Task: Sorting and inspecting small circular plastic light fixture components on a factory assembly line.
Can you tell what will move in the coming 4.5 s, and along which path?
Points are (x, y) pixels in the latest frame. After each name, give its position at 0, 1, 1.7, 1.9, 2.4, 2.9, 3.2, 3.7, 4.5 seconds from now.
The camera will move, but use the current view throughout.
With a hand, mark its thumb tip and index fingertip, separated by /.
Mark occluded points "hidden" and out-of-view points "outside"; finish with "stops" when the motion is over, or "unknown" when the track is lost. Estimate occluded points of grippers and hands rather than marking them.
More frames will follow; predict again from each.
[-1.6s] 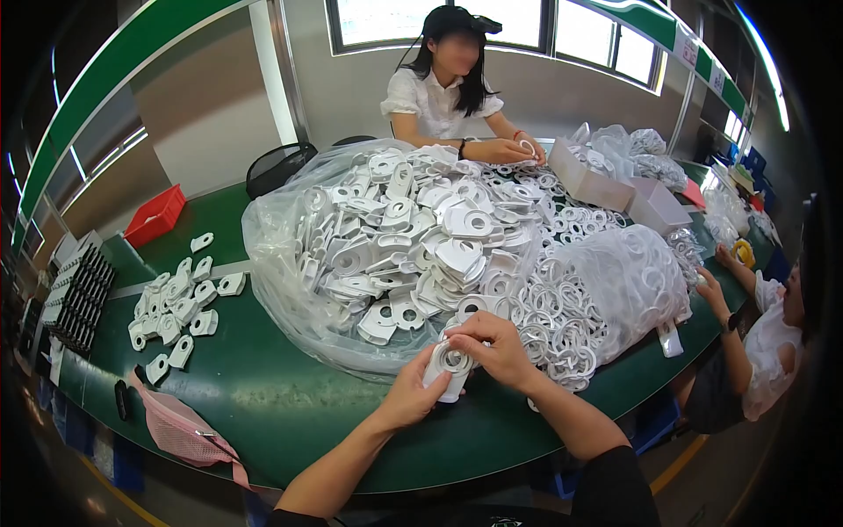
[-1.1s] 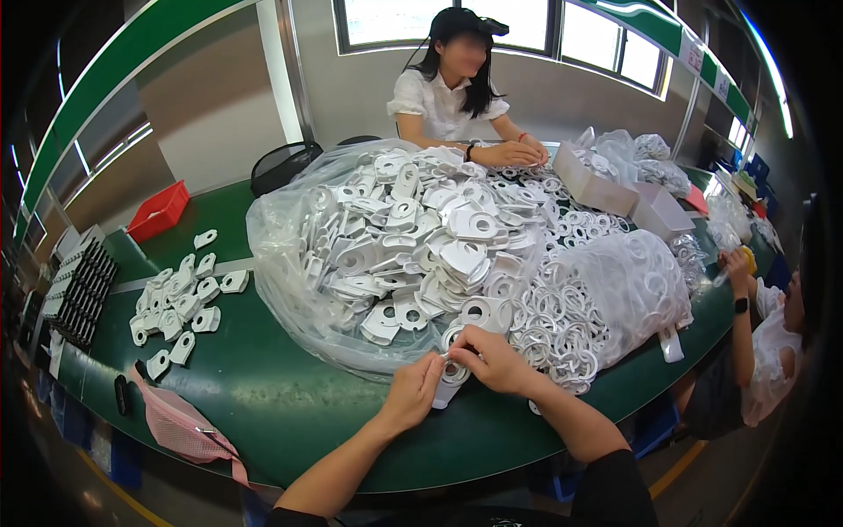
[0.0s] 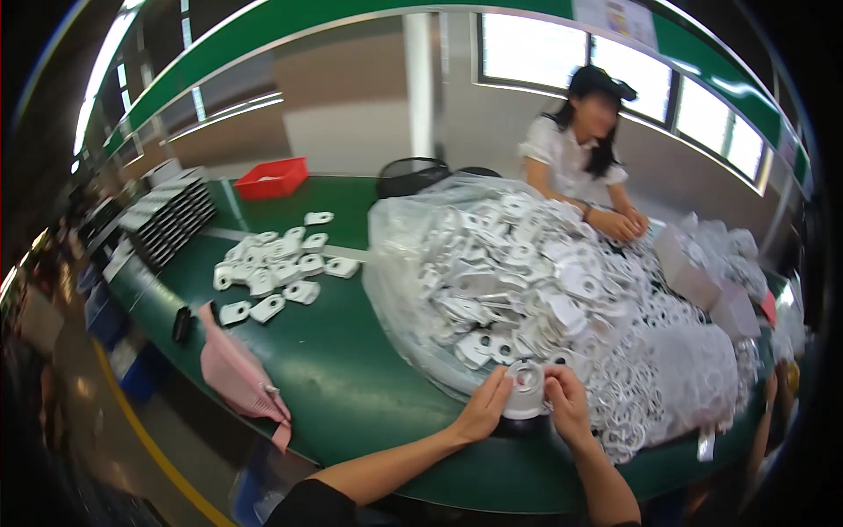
white plastic housing with round hole: (524, 391) (535, 415) (531, 383) (536, 386) (546, 382) (540, 378) (542, 382) (549, 383) (481, 296)
left hand: (513, 385)/(517, 385) (531, 395)/(525, 402) (534, 396)/(533, 375) (535, 405)/(533, 387) (536, 396)/(533, 380) (533, 388)/(532, 372) (534, 388)/(534, 375) (535, 391)/(536, 378) (468, 300)/(460, 279)
right hand: (546, 380)/(541, 381) (544, 394)/(541, 396) (551, 377)/(546, 377) (540, 380)/(538, 381) (557, 371)/(554, 377) (541, 386)/(541, 372) (536, 387)/(540, 373) (550, 375)/(550, 363) (570, 362)/(558, 359)

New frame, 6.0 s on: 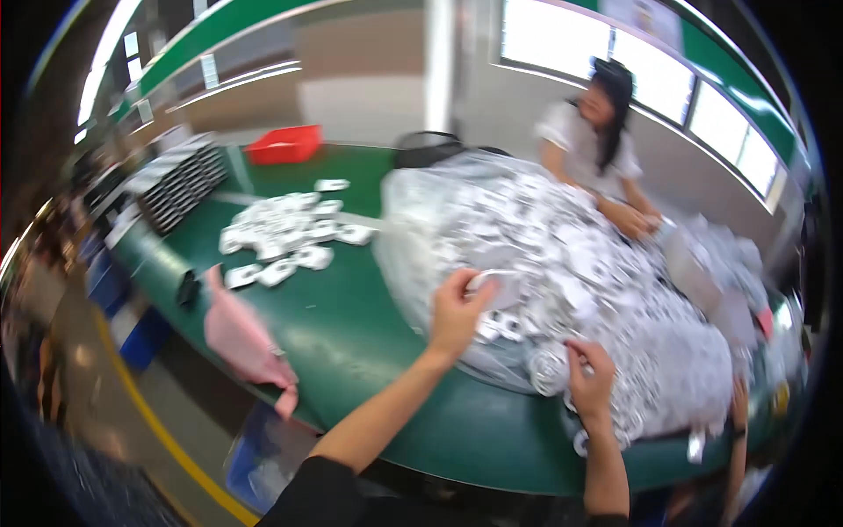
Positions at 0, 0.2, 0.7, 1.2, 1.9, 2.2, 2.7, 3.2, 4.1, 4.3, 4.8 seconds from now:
white plastic housing with round hole: (489, 281) (495, 351) (507, 372) (513, 382) (502, 368) (504, 364) (491, 356) (526, 390) (539, 384) (546, 382) (547, 372)
small clear round lens: hidden hidden hidden (544, 390) (504, 354) (506, 351) (492, 345) (533, 379) hidden hidden hidden
left hand: (495, 286)/(492, 280) (499, 327)/(507, 326) (489, 336)/(527, 350) (499, 347)/(532, 360) (503, 353)/(515, 353) (513, 364)/(518, 352) (515, 371)/(504, 345) (519, 401)/(536, 373) (539, 394)/(548, 371) (544, 389)/(545, 371) (538, 360)/(540, 362)
right hand: (576, 352)/(575, 344) (578, 362)/(580, 351) (567, 437)/(578, 427) (556, 401)/(554, 388) (565, 365)/(569, 355) (587, 349)/(585, 343) (534, 371)/(537, 360) (540, 375)/(538, 364) (558, 363)/(551, 362) (558, 366)/(551, 364) (564, 353)/(557, 347)

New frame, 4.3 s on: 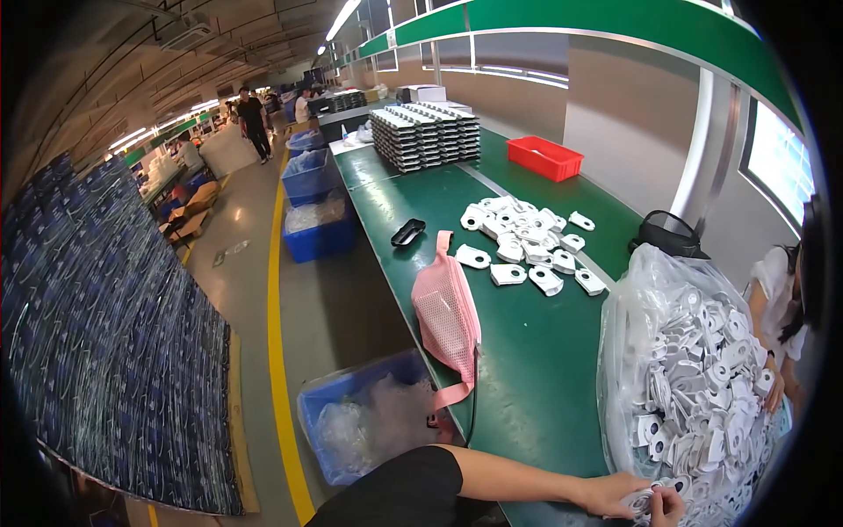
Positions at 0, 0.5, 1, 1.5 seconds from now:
left hand: (636, 509)/(648, 494) (653, 481)/(651, 484) (655, 495)/(646, 500) (646, 493)/(632, 492)
right hand: (658, 495)/(654, 491) (670, 488)/(667, 480) (660, 493)/(653, 489) (651, 495)/(643, 503)

